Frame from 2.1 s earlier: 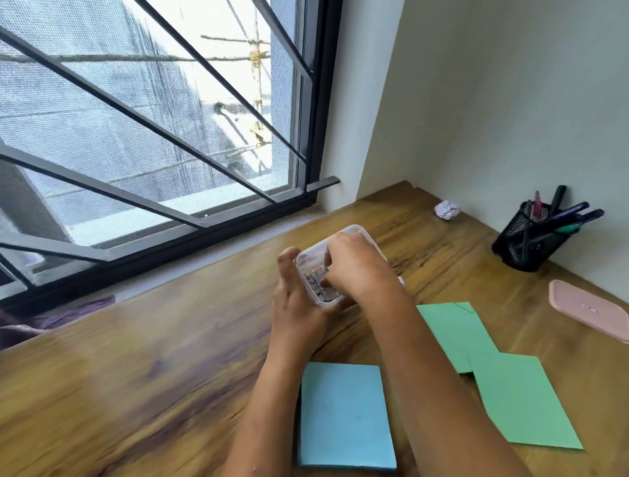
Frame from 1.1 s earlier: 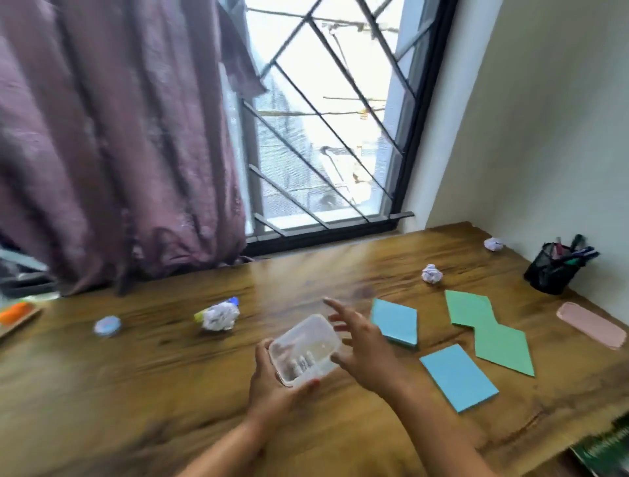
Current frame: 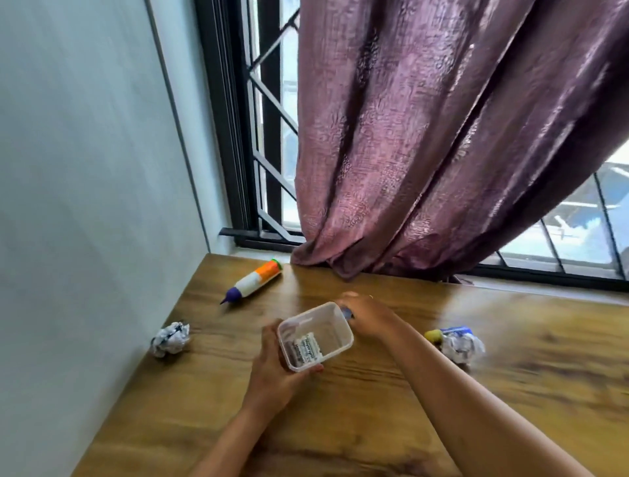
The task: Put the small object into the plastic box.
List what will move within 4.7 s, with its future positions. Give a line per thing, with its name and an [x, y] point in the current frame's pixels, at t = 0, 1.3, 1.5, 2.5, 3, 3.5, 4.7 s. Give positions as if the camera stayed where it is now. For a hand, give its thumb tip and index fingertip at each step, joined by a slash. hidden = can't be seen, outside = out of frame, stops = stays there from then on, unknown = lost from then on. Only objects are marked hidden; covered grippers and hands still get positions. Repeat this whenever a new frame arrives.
clear plastic box: [314, 336] [312, 340] [311, 340] outside outside outside outside
small round blue object: [346, 313] [328, 343] [325, 349] outside outside outside outside
left hand: [323, 367]/[290, 324] [323, 370]/[293, 323] [324, 370]/[295, 324] outside/[598, 453] outside outside outside
right hand: [341, 317]/[328, 301] [323, 332]/[323, 327] [331, 331]/[324, 322] outside outside outside outside

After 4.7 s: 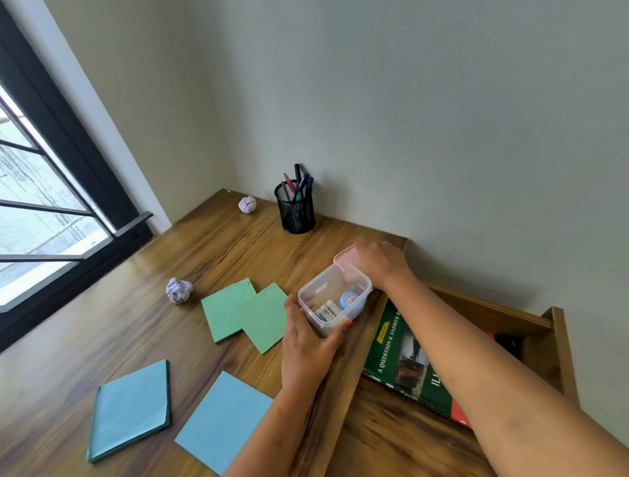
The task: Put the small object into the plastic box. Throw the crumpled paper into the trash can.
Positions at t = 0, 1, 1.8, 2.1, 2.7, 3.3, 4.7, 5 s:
clear plastic box: [334, 298] outside hidden hidden outside outside outside outside
pink plastic lid: [349, 258] [350, 435] hidden hidden outside outside outside outside
left hand: [349, 318]/[303, 289] outside/[310, 393] unknown
right hand: [353, 260]/[361, 243] [357, 465]/[322, 366] unknown

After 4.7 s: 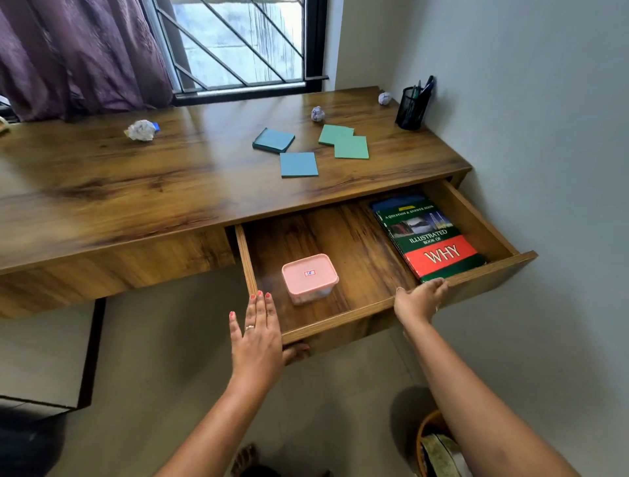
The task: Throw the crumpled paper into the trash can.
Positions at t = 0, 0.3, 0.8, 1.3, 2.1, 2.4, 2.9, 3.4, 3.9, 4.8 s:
left hand: [307, 339]/[263, 299] [304, 331]/[263, 284] [290, 291]/[253, 246] [278, 242]/[251, 198] [262, 247]/[261, 211] [263, 218]/[266, 187] [246, 229]/[252, 200] [277, 172]/[271, 148] [296, 111]/[294, 96] [320, 105]/[322, 105]
right hand: [403, 289]/[444, 279] [388, 285]/[424, 266] [388, 283]/[405, 233] [373, 223]/[367, 183] [344, 188]/[330, 167] [346, 192]/[332, 167] [330, 215]/[322, 193] [347, 170]/[350, 143] [359, 128]/[365, 115] [378, 98]/[381, 90]

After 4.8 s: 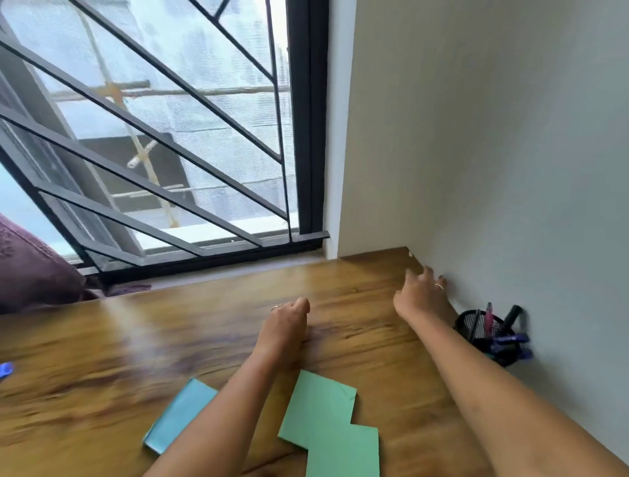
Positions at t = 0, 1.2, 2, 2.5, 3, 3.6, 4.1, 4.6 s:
left hand: [299, 314]/[305, 308] outside outside outside outside outside outside unknown
right hand: [405, 292]/[409, 273] outside outside outside outside outside outside unknown

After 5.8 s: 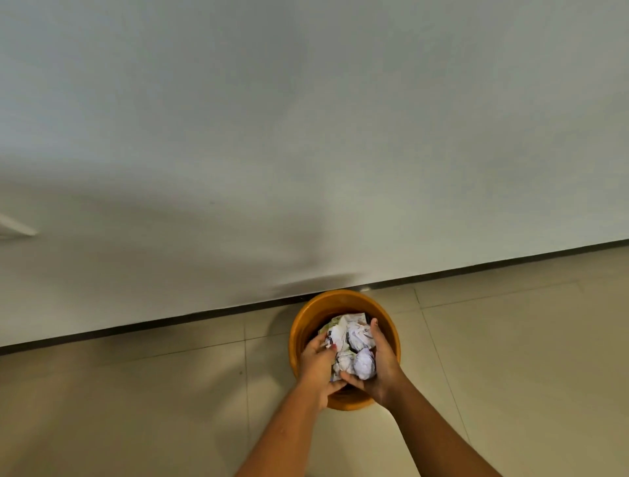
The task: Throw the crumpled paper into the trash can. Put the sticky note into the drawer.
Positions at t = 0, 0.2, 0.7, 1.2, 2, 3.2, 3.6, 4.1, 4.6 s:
crumpled paper ball: [344, 363] [344, 367] [341, 350] hidden hidden hidden hidden hidden hidden
small crumpled paper ball: [365, 364] [359, 366] [359, 346] hidden hidden hidden hidden hidden hidden
large crumpled paper ball: [360, 336] [356, 346] [345, 335] hidden hidden hidden hidden hidden hidden
left hand: [334, 348]/[333, 332] [337, 355]/[332, 337] [329, 354]/[324, 335] [4, 368]/[36, 314] unknown
right hand: [371, 323]/[346, 334] [363, 334]/[346, 344] [383, 325]/[364, 335] [185, 207]/[144, 264] unknown

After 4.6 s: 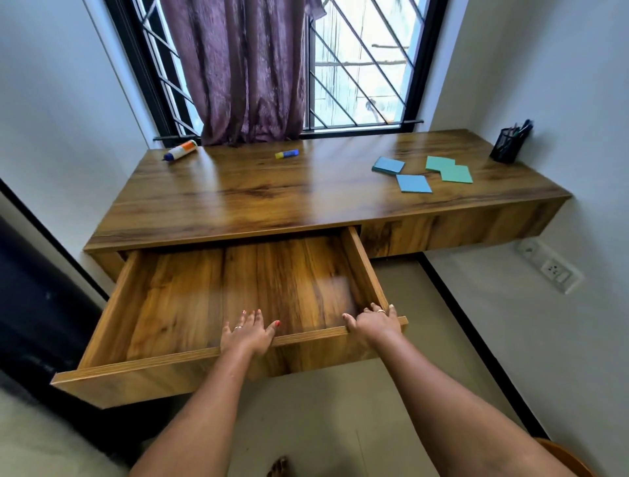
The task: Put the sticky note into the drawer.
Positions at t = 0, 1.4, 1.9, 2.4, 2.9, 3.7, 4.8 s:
empty wooden drawer: [236, 310] [255, 287] stops
green sticky note pad: [455, 173] [455, 173] [455, 173] [452, 180] [446, 163] [422, 164] [420, 190]
left hand: [275, 321]/[257, 307] [420, 186]/[422, 184] [445, 177]/[438, 173] [453, 178]/[435, 174] [442, 161]/[440, 157] [418, 164]/[416, 162] [424, 200]/[406, 186]
right hand: [346, 313]/[359, 323] [436, 207]/[433, 206] [471, 176]/[471, 173] [463, 178]/[468, 173] [460, 159]/[455, 153] [435, 153]/[428, 149] [428, 181]/[428, 179]

